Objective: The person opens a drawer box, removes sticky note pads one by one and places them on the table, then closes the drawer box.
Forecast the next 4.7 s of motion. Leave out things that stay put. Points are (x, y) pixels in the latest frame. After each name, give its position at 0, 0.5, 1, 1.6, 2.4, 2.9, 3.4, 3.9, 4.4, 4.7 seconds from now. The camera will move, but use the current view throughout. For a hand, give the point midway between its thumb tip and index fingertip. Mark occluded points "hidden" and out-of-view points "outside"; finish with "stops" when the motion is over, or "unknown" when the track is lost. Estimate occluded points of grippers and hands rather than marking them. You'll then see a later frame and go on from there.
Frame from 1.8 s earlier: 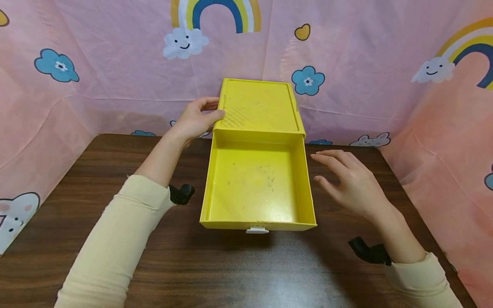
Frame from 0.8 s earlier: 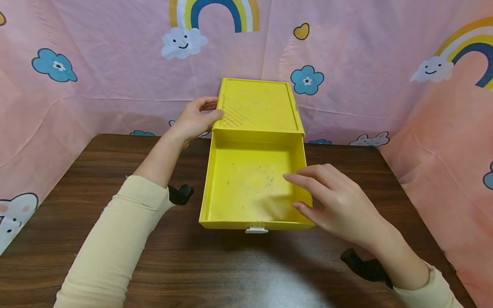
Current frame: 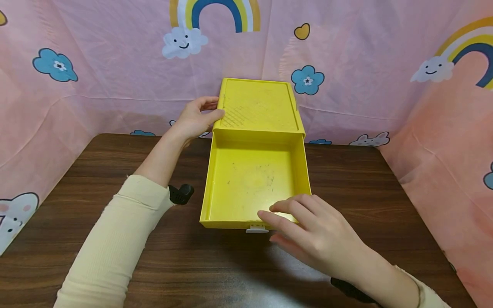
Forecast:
yellow plastic drawer with white handle: (257, 181) (257, 181) (257, 181) (257, 181) (259, 181) (259, 181) (258, 179) (258, 176) (257, 173) (258, 170)
right hand: (256, 224) (251, 234) (250, 233) (248, 230) (248, 228) (249, 227) (248, 223) (249, 213) (249, 204) (251, 196)

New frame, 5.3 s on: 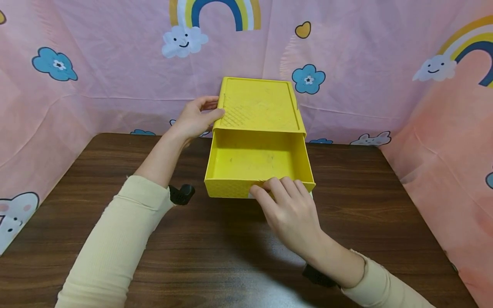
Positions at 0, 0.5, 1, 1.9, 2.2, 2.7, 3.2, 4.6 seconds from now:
yellow plastic drawer with white handle: (259, 166) (258, 160) (257, 157) (254, 148) (252, 146) (252, 143) (252, 142) (258, 142)
right hand: (252, 187) (250, 177) (249, 169) (249, 151) (250, 146) (250, 142) (249, 139) (256, 149)

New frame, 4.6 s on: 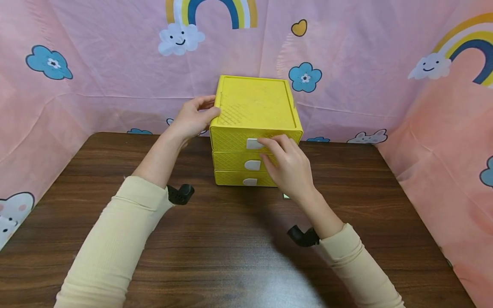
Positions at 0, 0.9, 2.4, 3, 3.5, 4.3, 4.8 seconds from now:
right hand: (253, 147) (258, 157) (250, 164) (250, 164) (250, 168) (250, 176) (249, 181)

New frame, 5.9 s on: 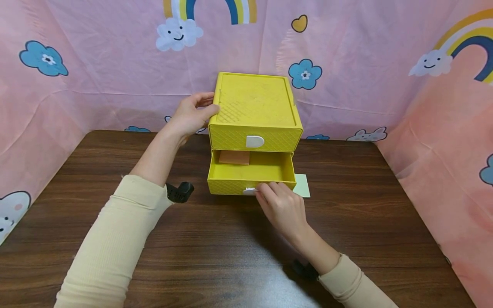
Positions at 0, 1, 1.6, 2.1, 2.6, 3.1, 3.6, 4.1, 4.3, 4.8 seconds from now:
yellow plastic drawer with white handle: (252, 174) (252, 179) (252, 183) (251, 188) (250, 192) stops
right hand: (250, 191) (251, 203) (254, 209) (255, 221) (254, 230) (255, 235) (253, 238) stops

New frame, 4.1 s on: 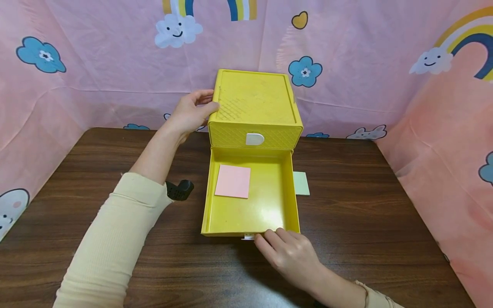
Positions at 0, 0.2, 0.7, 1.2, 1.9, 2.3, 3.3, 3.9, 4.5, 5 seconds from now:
right hand: (253, 236) (254, 237) (254, 237) (253, 236) (250, 236) (250, 231) (238, 214) (232, 191) (230, 179) (227, 179)

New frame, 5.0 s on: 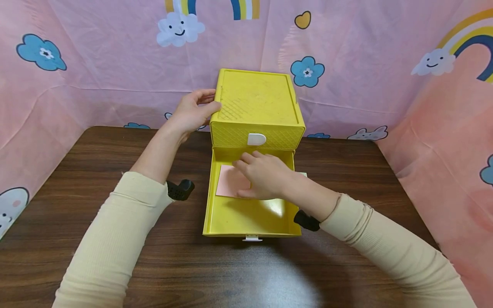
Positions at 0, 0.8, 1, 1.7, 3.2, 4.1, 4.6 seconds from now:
pink sticky note pad: (233, 181) (233, 181) (234, 181) (233, 182) (235, 182) (249, 188) (262, 185)
right hand: (229, 179) (228, 180) (227, 180) (226, 182) (229, 181) (244, 187) (256, 184)

